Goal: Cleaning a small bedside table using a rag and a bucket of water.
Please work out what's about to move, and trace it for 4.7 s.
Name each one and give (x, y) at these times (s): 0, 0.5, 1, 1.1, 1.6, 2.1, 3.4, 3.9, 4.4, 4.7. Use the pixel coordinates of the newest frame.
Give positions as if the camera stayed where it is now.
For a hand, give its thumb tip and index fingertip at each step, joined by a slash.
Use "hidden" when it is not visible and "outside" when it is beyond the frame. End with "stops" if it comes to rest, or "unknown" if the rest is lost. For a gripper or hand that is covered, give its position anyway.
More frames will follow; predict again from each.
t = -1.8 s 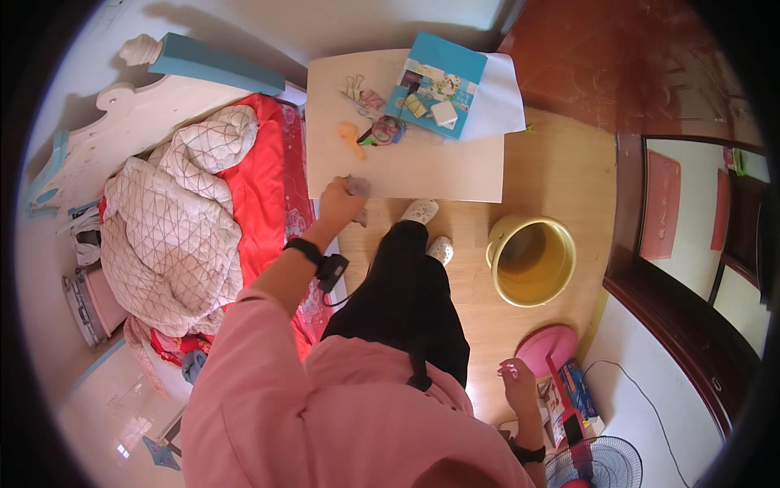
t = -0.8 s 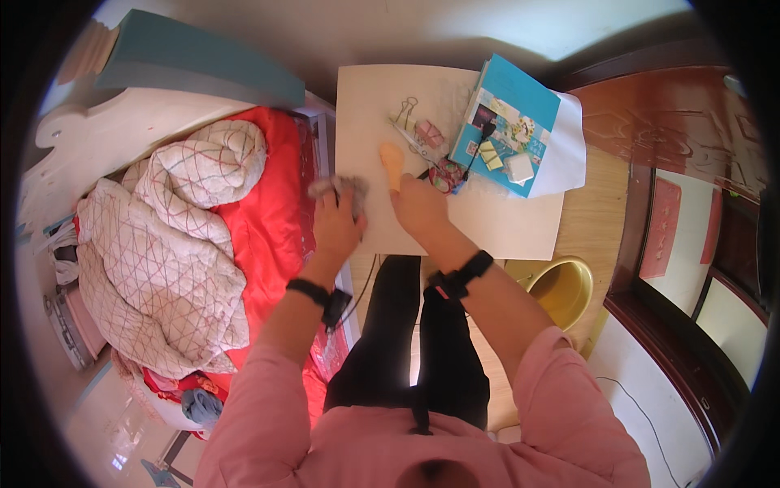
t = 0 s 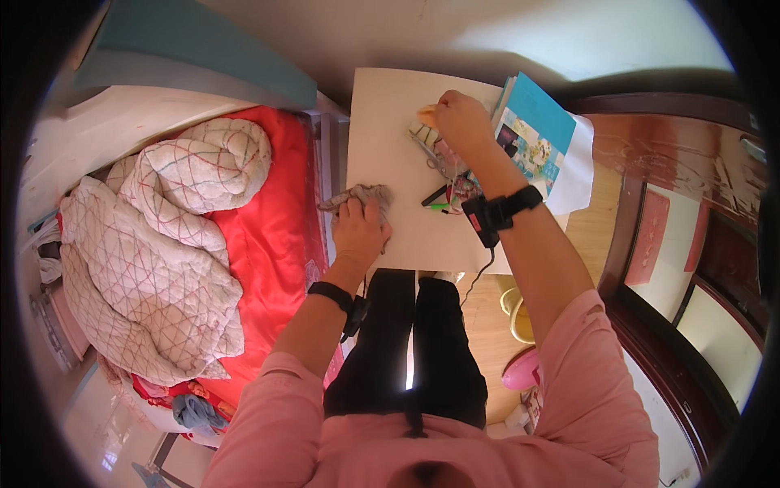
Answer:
small orange toy: (428, 116) (461, 93) (531, 254) (528, 265) (534, 267) hidden (540, 239) (563, 238) stops
yellow binder clip: (425, 134) (437, 96) (509, 242) (506, 255) (508, 250) (499, 259) (518, 233) (527, 236) stops
pink binder clip: (446, 154) (446, 154) (449, 150) (448, 150) (445, 118) (526, 255) (523, 224) stops
red-handled scissors: (446, 173) (446, 173) (446, 173) (446, 173) (446, 173) (446, 173) (446, 173) (419, 188) (477, 244) (509, 278)
left hand: (381, 225)/(371, 199) (380, 223)/(371, 202) (449, 156)/(431, 156) (449, 155)/(433, 157) (431, 135)/(435, 137) (497, 269)/(499, 274) (425, 186)/(420, 182) (410, 214)/(409, 206) (454, 272)/(457, 260) (490, 287)/(495, 273)
right hand: (442, 109)/(437, 107) (469, 100)/(467, 114) (539, 259)/(530, 265) (535, 271)/(527, 277) (527, 269)/(518, 267) (518, 272)/(510, 265) (536, 243)/(529, 249) (537, 253)/(538, 249) (489, 250)/(484, 235) (507, 252)/(500, 262)

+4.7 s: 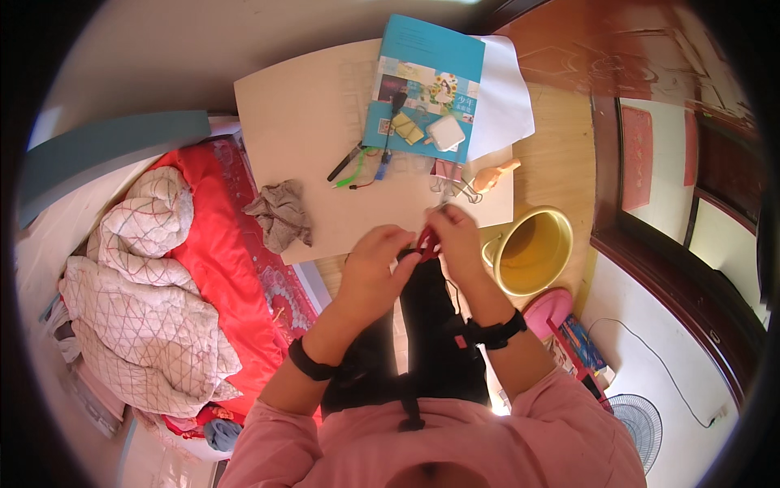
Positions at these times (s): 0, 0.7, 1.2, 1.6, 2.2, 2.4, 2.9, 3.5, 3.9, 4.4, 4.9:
grey rag: (280, 215) (279, 189) (275, 74) (289, 144) (247, 167) (284, 80) (268, 173) (309, 83) (302, 139) (275, 170) (265, 155)
red-handled scissors: (428, 240) (483, 153) stops
left hand: (410, 255)/(410, 238) (292, 208)/(277, 183) (302, 94)/(307, 70) (312, 163)/(304, 139) (251, 164)/(233, 163) (297, 88)/(280, 70) (274, 181)/(253, 158) (309, 98)/(323, 71) (298, 149)/(312, 120) (281, 185)/(261, 158) (269, 161)/(243, 139)
right hand: (431, 209)/(428, 222) (480, 164)/(490, 163) (500, 157)/(511, 145) (496, 162)/(511, 150) (496, 163)/(513, 151) (494, 163)/(510, 150) (495, 164)/(511, 152) (492, 163)/(509, 151) (493, 166)/(510, 152) stops

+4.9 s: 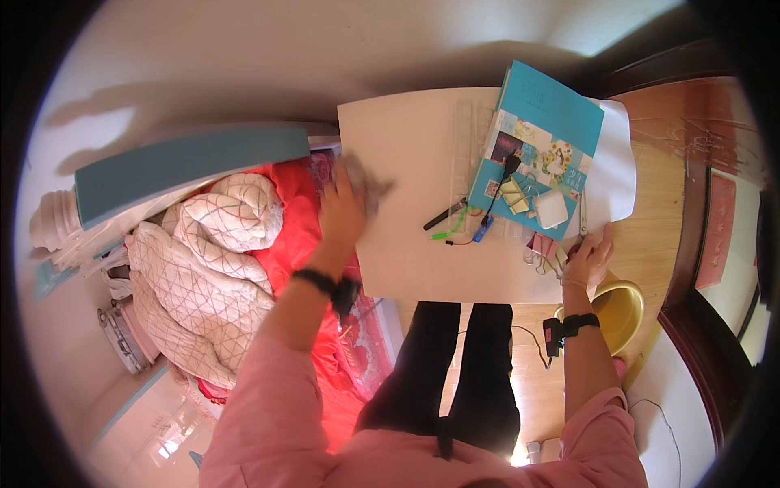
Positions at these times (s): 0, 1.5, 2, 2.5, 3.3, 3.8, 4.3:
grey rag: (361, 183) (433, 102) (432, 105) (404, 188) (351, 109) (360, 241) (403, 249)
left hand: (364, 190)/(340, 163) (429, 122)/(434, 103) (427, 120)/(432, 108) (406, 201)/(408, 189) (351, 105)/(350, 87) (345, 247)/(357, 227) (386, 256)/(395, 237)

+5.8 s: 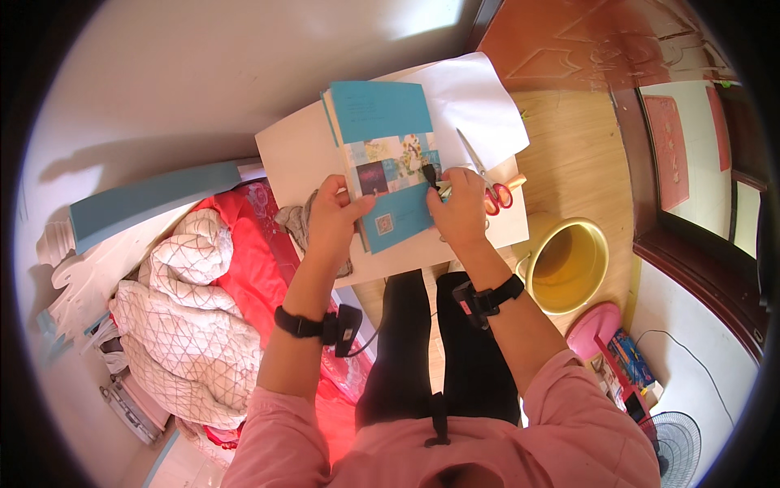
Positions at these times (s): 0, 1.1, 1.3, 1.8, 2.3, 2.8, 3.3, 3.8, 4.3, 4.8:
grey rag: (296, 223) (311, 234) (354, 256) (398, 240) (442, 316) (413, 236) (381, 228) (439, 326) (474, 287) (386, 261)
teal book: (388, 162) (426, 255) (418, 270) (396, 299) (444, 278) (442, 288) (433, 309) (470, 275) (462, 246) (520, 235)
left hand: (372, 200)/(360, 184) (317, 253)/(311, 236) (362, 297)/(354, 275) (411, 270)/(397, 254) (447, 352)/(443, 338) (417, 254)/(408, 220) (373, 211)/(361, 193) (436, 356)/(446, 340) (498, 335)/(494, 319) (383, 290)/(375, 276)
right hand: (432, 190)/(445, 173) (459, 305)/(449, 259) (448, 313)/(440, 267) (435, 354)/(430, 303) (476, 339)/(468, 280) (462, 336)/(456, 294) (470, 348)/(462, 308) (527, 305)/(494, 283) (535, 275)/(483, 267) (573, 274)/(547, 258)

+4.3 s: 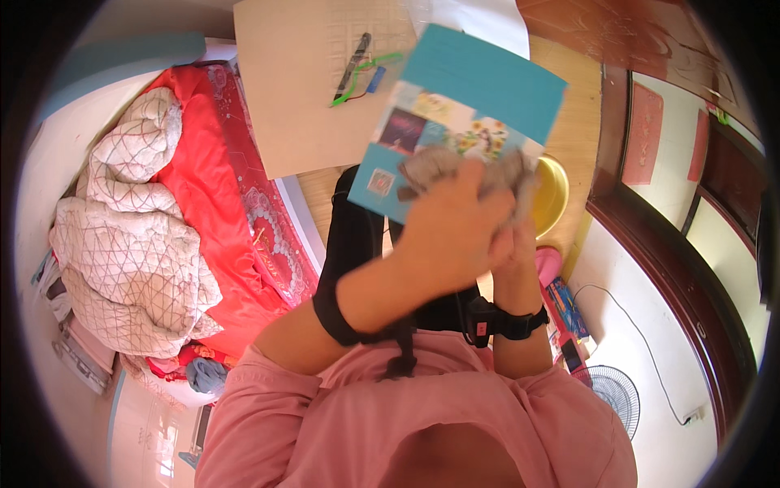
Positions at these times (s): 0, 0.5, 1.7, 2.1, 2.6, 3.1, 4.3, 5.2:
grey rag: (469, 177) (360, 143) (367, 105) stops
pink binder clip: hidden (429, 113) (429, 113) (429, 113) (429, 113) (429, 113) hidden (439, 133)
teal book: (458, 134) (515, 140) (259, 40) stops
clear plastic keyboard cover: (372, 30) (372, 30) (372, 30) (372, 30) (372, 30) outside (441, 149) (546, 78)
left hand: (498, 230)/(497, 210) (360, 170)/(353, 153) (299, 52)/(279, 34) (270, 107)/(267, 72) (333, 52)/(318, 39) (299, 20)/(293, 10) (415, 153)/(417, 135) (422, 134)/(422, 124)
right hand: (534, 178)/(477, 160) (564, 191)/(538, 170) (472, 154)/(471, 152) (455, 160)/(479, 148) (451, 160)/(477, 149) (450, 159)/(475, 148) (514, 157)/(502, 143) (460, 127)/(459, 132)

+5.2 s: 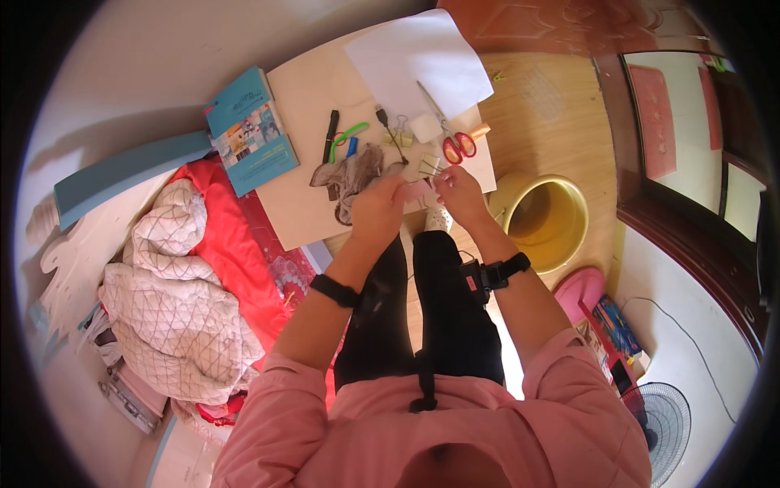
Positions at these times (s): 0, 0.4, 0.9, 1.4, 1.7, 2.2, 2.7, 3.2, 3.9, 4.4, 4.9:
yellow binder clip: (430, 170) (367, 191) (249, 122) (231, 144) stops
pink binder clip: (414, 190) (344, 181) (232, 121) (225, 107) stops
yellow binder clip: (399, 137) (399, 137) (399, 137) (399, 137) (399, 137) (399, 137) (399, 137) (402, 133) (252, 131) (246, 137) (246, 137)
short black USB cable: (388, 127) (388, 127) (388, 127) (388, 127) (388, 127) (388, 127) (388, 127) (380, 115) (239, 118) (238, 125) (238, 125)
white charger plug: (425, 128) (425, 128) (425, 128) (425, 128) (424, 131) (421, 151) (404, 181) (421, 188) (401, 184) (301, 193) (248, 165)
left hand: (400, 195)/(398, 185) (344, 192)/(343, 194) (238, 122)/(238, 126) (226, 130)/(211, 121) (289, 177)/(279, 154) (255, 164)/(256, 148) (355, 139)/(353, 136) (401, 144)/(395, 134) (254, 148)/(249, 135) (317, 198)/(310, 182) (249, 171)/(235, 163)
right hand: (439, 177)/(442, 182) (387, 210)/(384, 215) (366, 191)/(362, 193) (448, 150)/(454, 148) (426, 149)/(447, 121) (415, 170)/(440, 147) (397, 198)/(418, 184) (414, 204)/(433, 189) (398, 201)/(416, 184) (311, 231)/(322, 192) (432, 159)/(432, 184)

